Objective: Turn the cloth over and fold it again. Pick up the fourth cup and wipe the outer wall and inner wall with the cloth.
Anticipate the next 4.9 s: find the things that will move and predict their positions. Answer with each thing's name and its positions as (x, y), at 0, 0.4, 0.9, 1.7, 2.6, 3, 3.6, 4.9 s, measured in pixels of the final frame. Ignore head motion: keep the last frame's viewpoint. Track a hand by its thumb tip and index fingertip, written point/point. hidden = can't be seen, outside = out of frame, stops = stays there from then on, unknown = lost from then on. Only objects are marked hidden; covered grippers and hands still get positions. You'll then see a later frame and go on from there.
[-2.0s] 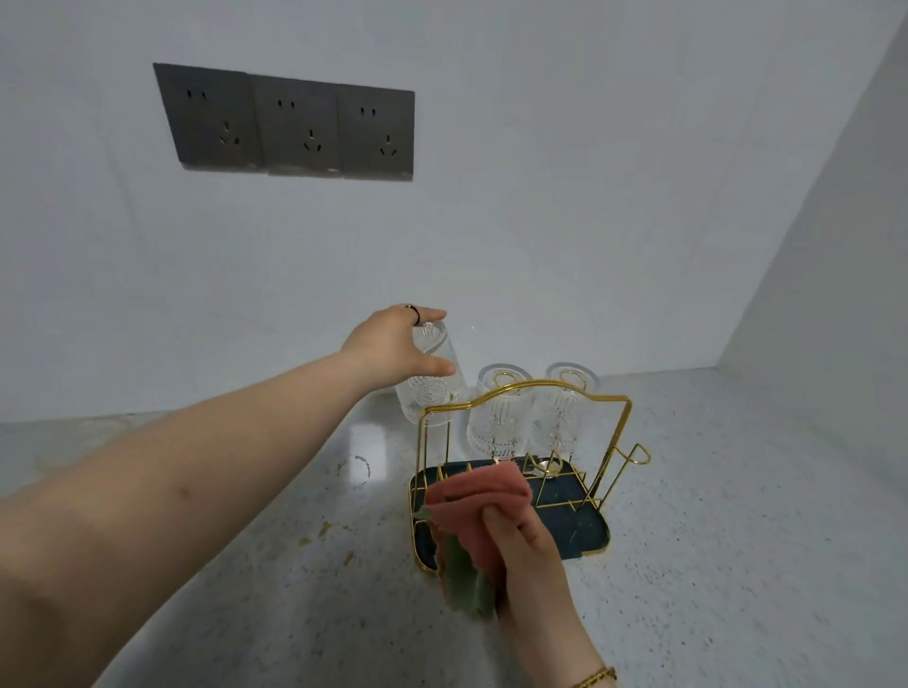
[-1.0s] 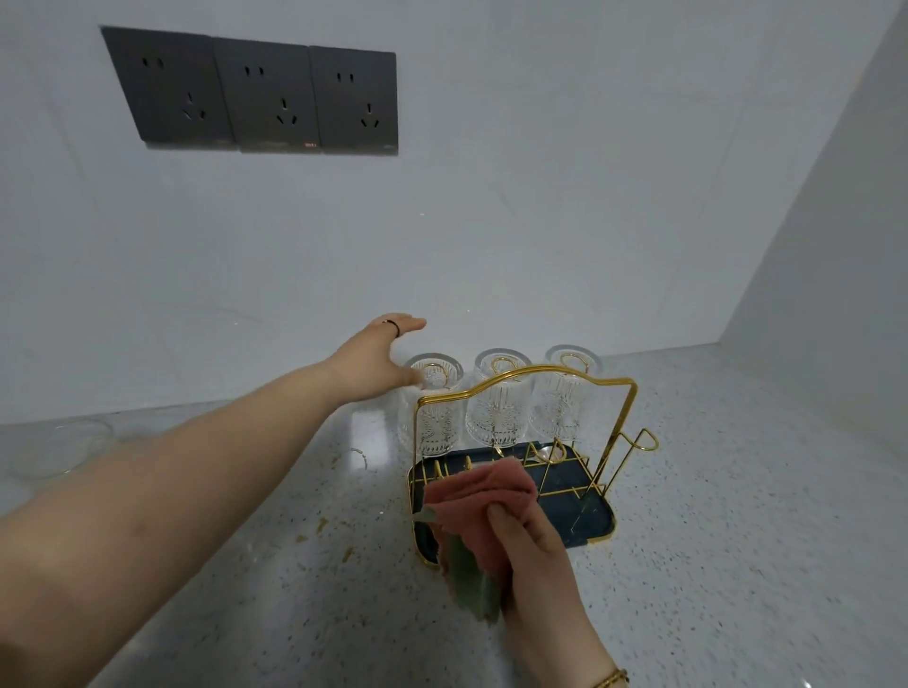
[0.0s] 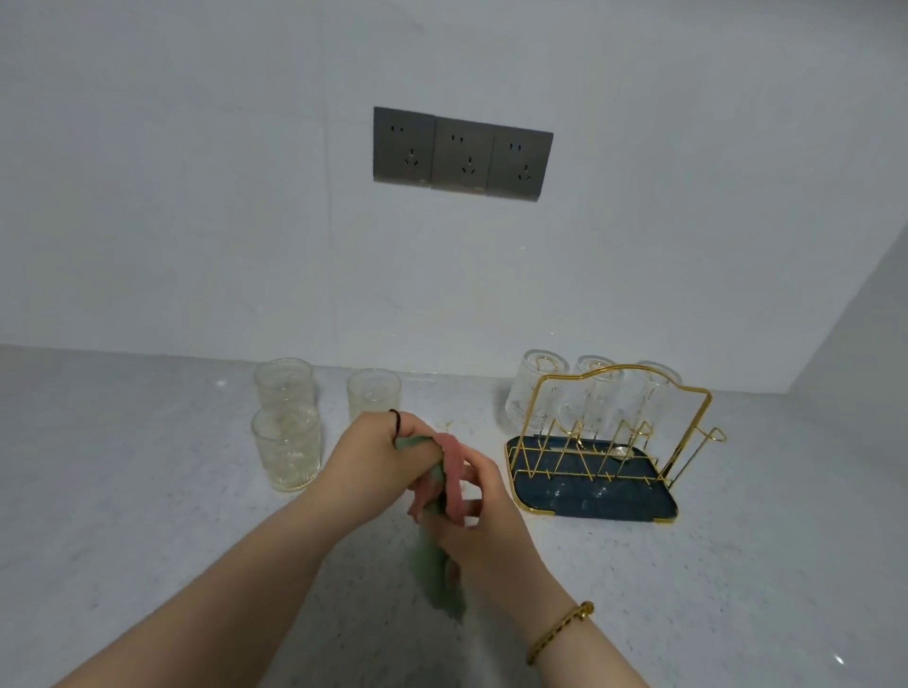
green and pink cloth: (438, 511) (413, 489) (411, 481) (414, 564) (414, 541) (400, 507) (394, 489) (396, 426)
clear patterned glass cup: (288, 447) (288, 447) (288, 447) (288, 447) (288, 447) (288, 447) (288, 447) (310, 429)
left hand: (432, 440)/(445, 463) (378, 410)/(386, 418) (347, 449)/(364, 449) (378, 511)/(372, 501) (383, 527)/(387, 541) (401, 492)/(402, 500) (356, 514)/(374, 488) (312, 431)/(339, 437)
right hand: (416, 503)/(439, 442) (471, 474)/(456, 472) (472, 465)/(457, 449) (446, 520)/(442, 517) (447, 535)/(441, 554) (412, 471)/(402, 505) (399, 478)/(380, 478) (407, 423)/(393, 399)

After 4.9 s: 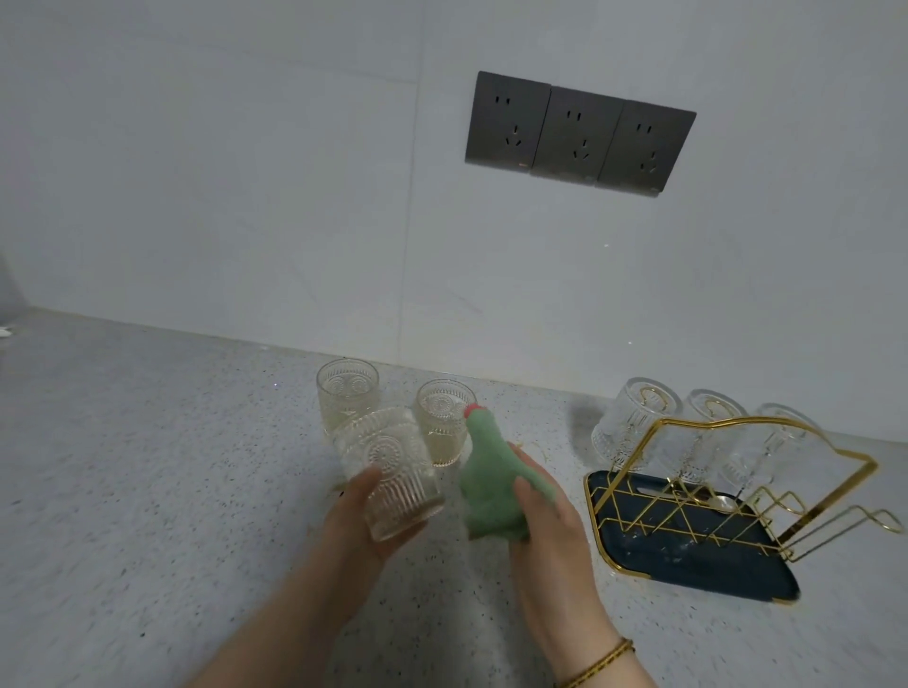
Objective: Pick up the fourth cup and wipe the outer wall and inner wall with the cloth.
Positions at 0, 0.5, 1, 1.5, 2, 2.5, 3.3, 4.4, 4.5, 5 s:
green and pink cloth: (494, 482) (510, 502) (527, 518) (528, 501) (564, 508) (588, 481) (565, 453) (590, 484) (591, 476) (561, 470)
clear patterned glass cup: (389, 471) (462, 521) (491, 474) (503, 469) (529, 493) (575, 495) (563, 507) (603, 522) (587, 511) (529, 480)
left hand: (388, 470)/(415, 473) (480, 514)/(492, 506) (509, 476)/(478, 453) (526, 472)/(462, 444) (539, 483)/(497, 442) (522, 454)/(491, 424) (546, 452)/(520, 418) (568, 451)/(528, 412) (576, 454)/(505, 417) (532, 459)/(509, 435)
right hand: (506, 477)/(493, 449) (472, 526)/(480, 437) (487, 558)/(499, 450) (491, 526)/(530, 412) (541, 517)/(568, 407) (576, 453)/(570, 403) (570, 426)/(547, 366) (580, 453)/(545, 402) (579, 454)/(555, 397) (543, 455)/(544, 384)

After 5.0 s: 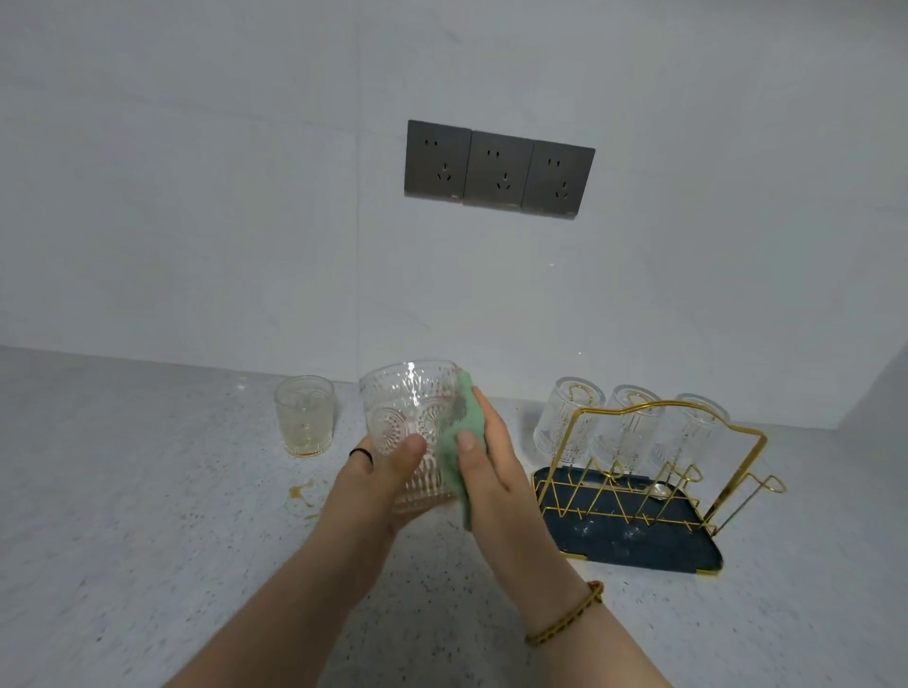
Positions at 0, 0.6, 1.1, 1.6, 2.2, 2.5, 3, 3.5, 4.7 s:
green and pink cloth: (461, 440) (458, 429) (468, 428) (468, 457) (450, 424) (452, 422) (456, 420) (450, 420) (438, 436)
left hand: (433, 430)/(431, 421) (464, 445)/(421, 382) (451, 472)/(423, 384) (419, 428)/(419, 385) (424, 401)/(434, 408) (437, 409)/(419, 415) (436, 421)/(421, 398) (427, 422)/(425, 392) (421, 406)/(435, 408)
right hand: (442, 426)/(450, 371) (412, 427)/(464, 352) (453, 415)/(450, 361) (469, 418)/(426, 386) (421, 443)/(463, 370) (408, 424)/(454, 353) (404, 433)/(456, 347) (406, 415)/(447, 347) (399, 459)/(440, 377)

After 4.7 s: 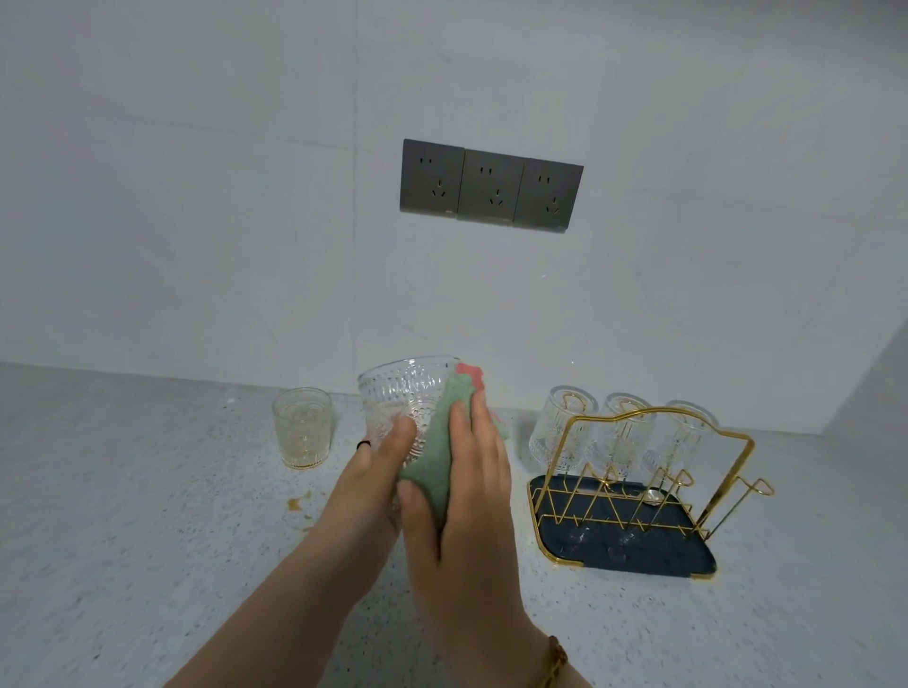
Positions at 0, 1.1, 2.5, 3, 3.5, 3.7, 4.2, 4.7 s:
green and pink cloth: (440, 443) (455, 465) (474, 430) (477, 440) (465, 480) (441, 496) (485, 489) (486, 418)
clear patterned glass cup: (409, 430) (401, 441) (427, 459) (426, 456) (414, 444) (391, 423) (444, 433) (437, 469)
left hand: (423, 414)/(434, 417) (398, 409)/(437, 411) (457, 449)/(444, 420) (446, 446)/(426, 407) (423, 424)/(418, 394) (393, 405)/(439, 414) (426, 419)/(410, 403) (450, 480)/(462, 455)
right hand: (403, 465)/(441, 386) (455, 438)/(427, 405) (445, 434)/(485, 357) (453, 426)/(439, 388) (466, 427)/(403, 436) (430, 469)/(407, 431) (483, 444)/(447, 448) (487, 405)/(458, 360)

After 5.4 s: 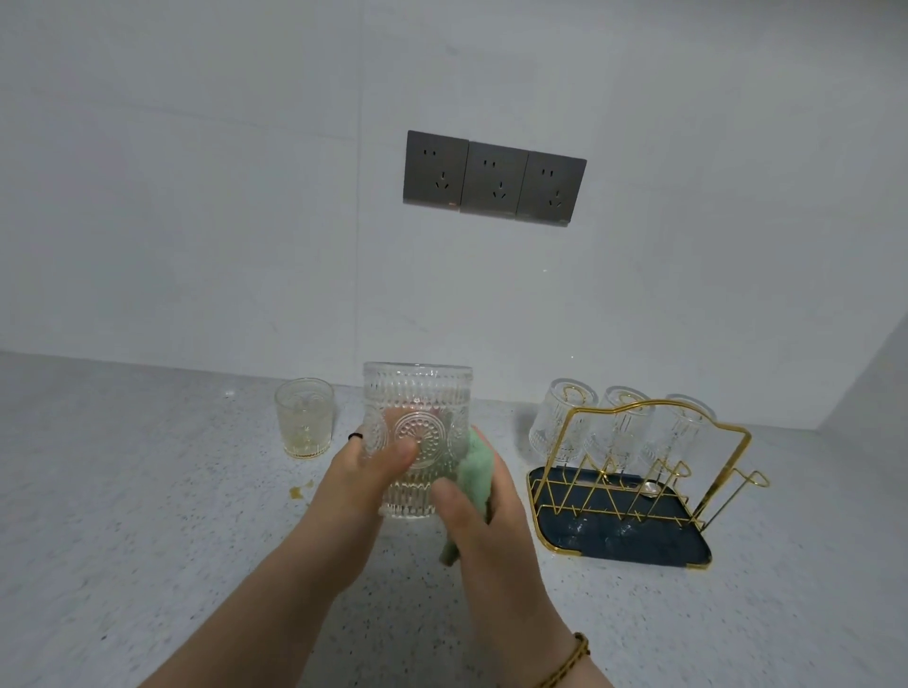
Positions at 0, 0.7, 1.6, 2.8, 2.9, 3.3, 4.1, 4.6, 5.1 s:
green and pink cloth: (472, 482) (473, 485) (436, 528) (422, 497) (418, 486) (411, 492) (380, 490) (390, 472) (408, 481)
clear patterned glass cup: (416, 440) (414, 500) (438, 510) (418, 491) (414, 486) (412, 476) (383, 470) (393, 469) (401, 479)
left hand: (427, 412)/(425, 427) (450, 532)/(425, 446) (418, 465)/(442, 491) (384, 460)/(414, 430) (386, 470)/(414, 429) (381, 429)/(420, 439) (341, 422)/(393, 425) (364, 447)/(412, 437) (374, 435)/(416, 449)
right hand: (425, 482)/(424, 442) (434, 528)/(437, 494) (426, 554)/(434, 558) (398, 496)/(380, 478) (416, 473)/(379, 461) (378, 518)/(369, 487) (343, 539)/(345, 508) (364, 502)/(354, 484) (375, 508)/(366, 474)

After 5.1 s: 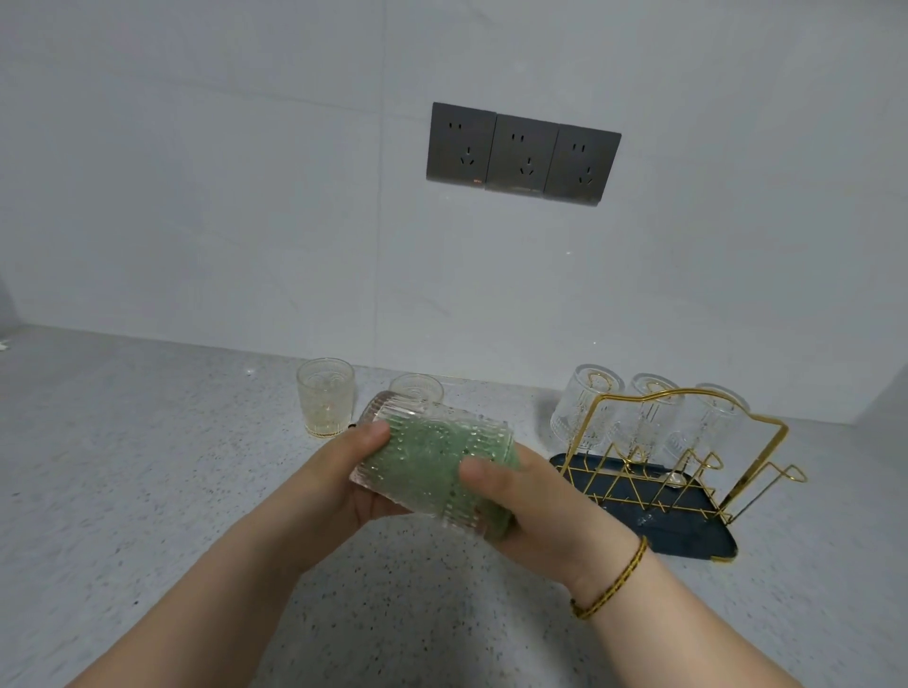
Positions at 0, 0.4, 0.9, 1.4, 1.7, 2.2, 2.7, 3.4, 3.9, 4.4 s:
green and pink cloth: (443, 465) (444, 470) (438, 476) (448, 472) (435, 498) (468, 473) (534, 427) (523, 473) (519, 488) (501, 423)
clear patterned glass cup: (433, 462) (438, 467) (433, 473) (438, 469) (436, 479) (442, 531) (410, 436) (435, 433) (443, 451) (477, 491)
left hand: (407, 417)/(446, 432) (419, 448)/(435, 415) (407, 460)/(428, 417) (424, 466)/(433, 414) (417, 432)/(445, 448) (438, 571)/(478, 524) (411, 479)/(448, 410) (502, 519)/(446, 404) (498, 545)/(456, 435) (499, 561)/(470, 450)
right hand: (410, 492)/(399, 457) (422, 500)/(401, 464) (409, 498)/(400, 462) (412, 499)/(394, 459) (420, 543)/(388, 465) (428, 460)/(426, 453) (574, 398)/(521, 387) (556, 421)/(469, 422) (537, 439)/(464, 441) (489, 389)/(462, 382)

